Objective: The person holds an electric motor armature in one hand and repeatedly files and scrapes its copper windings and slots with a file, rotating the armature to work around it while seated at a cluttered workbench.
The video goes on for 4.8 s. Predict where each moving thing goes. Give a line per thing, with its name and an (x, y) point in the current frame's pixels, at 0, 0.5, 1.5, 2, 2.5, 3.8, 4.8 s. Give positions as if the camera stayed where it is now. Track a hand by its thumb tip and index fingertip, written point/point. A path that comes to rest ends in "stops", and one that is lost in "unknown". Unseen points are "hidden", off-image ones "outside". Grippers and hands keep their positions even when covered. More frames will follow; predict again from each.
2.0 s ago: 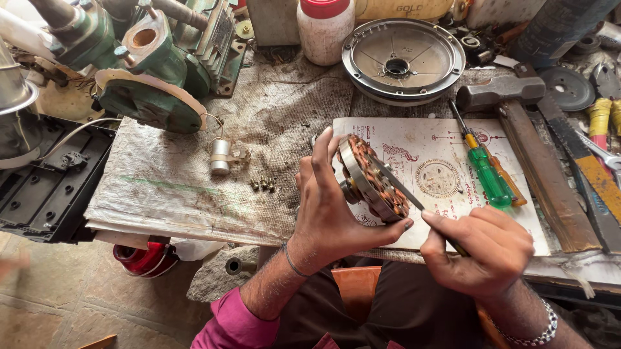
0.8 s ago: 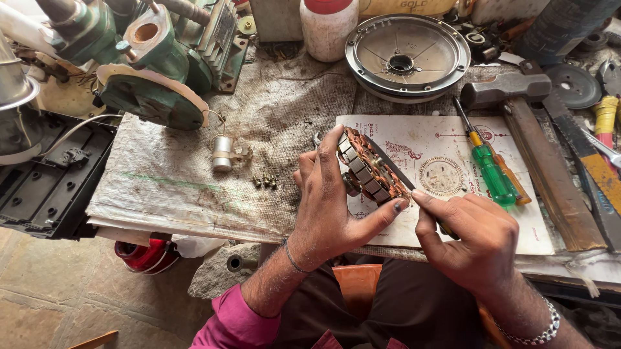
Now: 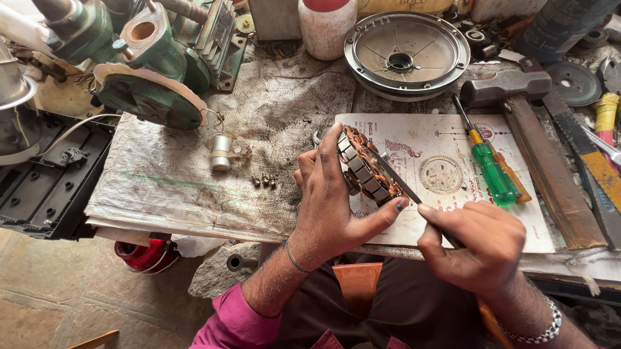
right hand: (432, 218)/(425, 208) (434, 215)/(426, 202) (432, 218)/(427, 205) (425, 213)/(420, 196) stops

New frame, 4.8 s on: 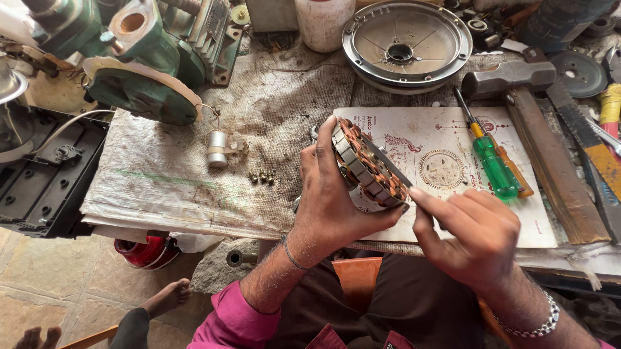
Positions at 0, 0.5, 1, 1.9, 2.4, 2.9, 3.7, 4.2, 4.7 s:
flat metal file: (408, 183) (408, 187) (412, 192) (410, 188) (409, 185) (419, 194) (416, 192) (405, 180) (420, 196)

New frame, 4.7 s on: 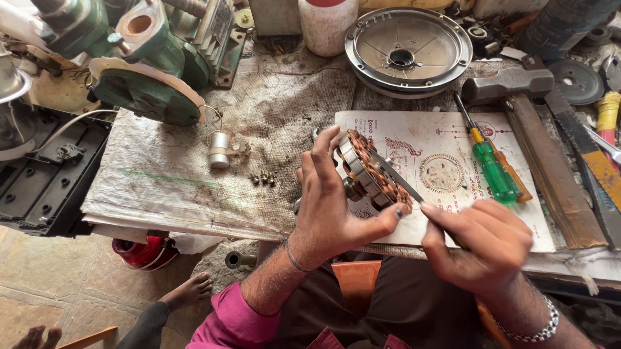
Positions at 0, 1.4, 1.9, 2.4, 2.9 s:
flat metal file: (419, 200) (410, 189) (418, 199) (405, 187) (406, 185)
right hand: (432, 212)/(427, 201) (427, 210)/(420, 195) (431, 212)/(427, 200) (419, 210)/(414, 191) (418, 208)/(414, 190)

